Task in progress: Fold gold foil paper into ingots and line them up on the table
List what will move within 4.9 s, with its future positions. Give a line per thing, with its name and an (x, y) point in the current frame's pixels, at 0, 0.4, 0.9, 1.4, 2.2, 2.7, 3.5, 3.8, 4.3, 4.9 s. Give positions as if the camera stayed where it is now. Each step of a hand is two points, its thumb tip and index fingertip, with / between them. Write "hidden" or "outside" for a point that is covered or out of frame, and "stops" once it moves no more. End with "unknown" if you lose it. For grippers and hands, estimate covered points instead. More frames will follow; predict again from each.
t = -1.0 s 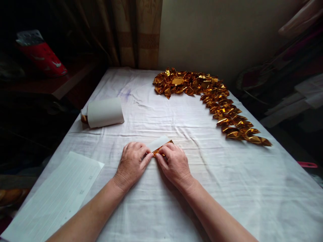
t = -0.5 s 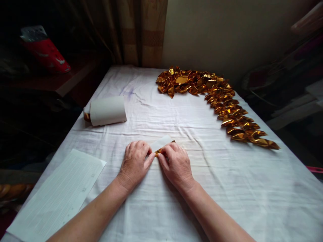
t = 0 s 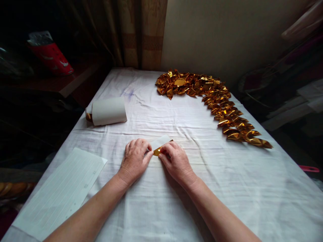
gold foil paper with white backing: (158, 148) (161, 150) (165, 148) (162, 150) (161, 150) (161, 150) (160, 150) (161, 150) (158, 151) (160, 155)
left hand: (151, 152)/(150, 151) (152, 152)/(155, 151) (159, 152)/(157, 155) (152, 151)/(155, 153) (161, 157)/(154, 154) (158, 155)/(155, 153) (161, 156)/(155, 153) (161, 156)/(155, 152) (151, 156)/(154, 149) (155, 156)/(156, 152)
right hand: (160, 154)/(160, 153) (167, 153)/(163, 155) (171, 156)/(167, 148) (169, 153)/(166, 153) (170, 156)/(169, 158) (168, 153)/(170, 156) (167, 153)/(169, 153) (172, 151)/(168, 152) (164, 162)/(163, 154) (166, 159)/(166, 155)

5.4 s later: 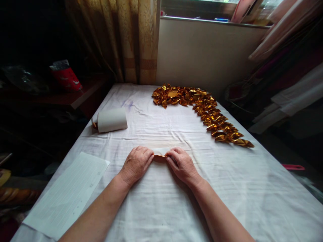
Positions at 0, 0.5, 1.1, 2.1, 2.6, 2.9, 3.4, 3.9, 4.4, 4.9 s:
gold foil paper with white backing: (160, 158) (159, 153) (160, 152) (162, 152) (159, 153) (158, 152) (162, 153) (159, 151) (157, 154) (156, 151)
left hand: (153, 156)/(152, 157) (152, 155)/(151, 156) (152, 153)/(151, 153) (161, 170)/(160, 154) (148, 162)/(151, 157) (154, 155)/(151, 154) (153, 154)/(155, 154) (161, 159)/(157, 151) (152, 155)/(153, 150) (152, 153)/(152, 154)
right hand: (167, 157)/(165, 157) (166, 152)/(168, 156) (169, 149)/(165, 148) (164, 163)/(164, 148) (164, 162)/(163, 149) (165, 162)/(164, 149) (171, 157)/(168, 157) (165, 161)/(163, 162) (173, 164)/(166, 151) (165, 167)/(160, 154)

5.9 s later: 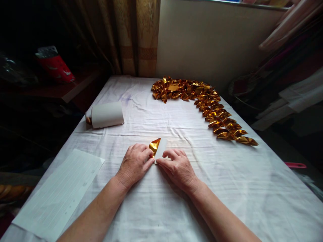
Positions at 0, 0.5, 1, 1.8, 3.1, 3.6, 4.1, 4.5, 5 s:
left hand: (153, 159)/(152, 158) (153, 157)/(151, 158) (154, 159)/(152, 159) (153, 160)/(152, 158) (153, 155)/(149, 154) (151, 154)/(149, 154) (152, 158)/(148, 155) (153, 156)/(149, 152) (152, 156)/(151, 150)
right hand: (160, 161)/(157, 162) (158, 156)/(159, 158) (158, 155)/(159, 157) (166, 153)/(159, 153) (166, 156)/(163, 145) (165, 154)/(161, 146) (169, 152)/(160, 146) (159, 159)/(156, 157) (160, 156)/(160, 157)

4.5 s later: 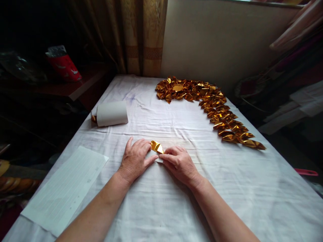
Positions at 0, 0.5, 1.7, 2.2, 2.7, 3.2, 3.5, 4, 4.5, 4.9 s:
left hand: (156, 156)/(152, 152) (155, 156)/(154, 150) (159, 156)/(154, 151) (156, 155)/(153, 151) (151, 156)/(151, 151) (143, 152)/(145, 147) (144, 150)/(145, 150) (147, 154)/(147, 153) (148, 156)/(147, 153) (149, 156)/(148, 152)
right hand: (162, 159)/(159, 157) (163, 156)/(162, 157) (161, 155)/(160, 157) (164, 164)/(158, 158) (162, 162)/(157, 159) (160, 160)/(157, 158) (159, 160)/(158, 156) (159, 157)/(159, 154) (158, 157)/(159, 151) (157, 153)/(159, 150)

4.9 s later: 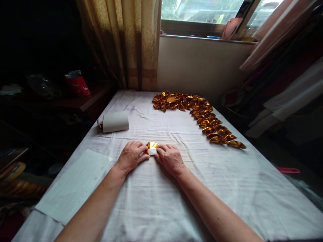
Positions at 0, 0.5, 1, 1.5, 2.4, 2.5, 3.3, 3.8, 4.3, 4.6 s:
gold foil paper with white backing: (152, 149) (153, 147) (152, 146) (152, 145) (153, 145) (151, 144) (155, 144) (151, 139) (154, 133) (153, 134)
left hand: (148, 157)/(147, 153) (147, 150)/(148, 152) (146, 147)/(146, 147) (146, 145)/(146, 145) (145, 144)/(145, 144) (145, 144)/(145, 144) (154, 153)/(154, 142) (150, 148)/(147, 138) (150, 142)/(148, 133) (150, 142)/(147, 133)
right hand: (155, 153)/(157, 152) (155, 156)/(157, 152) (159, 146)/(158, 148) (159, 145)/(159, 144) (160, 144)/(159, 141) (154, 147)/(152, 140) (154, 152)/(156, 141) (155, 144)/(155, 135) (170, 117)/(164, 118) (167, 118)/(161, 120)

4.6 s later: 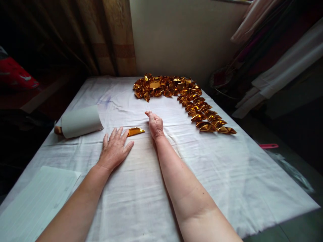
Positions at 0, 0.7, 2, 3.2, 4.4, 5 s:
gold foil paper with white backing: (135, 132) (134, 135) (133, 134) (132, 136) (130, 137) (133, 136)
left hand: (131, 142)/(128, 131) (127, 140)/(127, 135) (125, 138)/(125, 137) (123, 137)/(123, 140) (121, 137)/(122, 140) (125, 138)/(125, 140)
right hand: (149, 110)/(143, 112) (144, 126)/(139, 125) (141, 135)/(139, 134) (141, 133)/(139, 135) (138, 135)/(136, 138) (140, 134)/(138, 138)

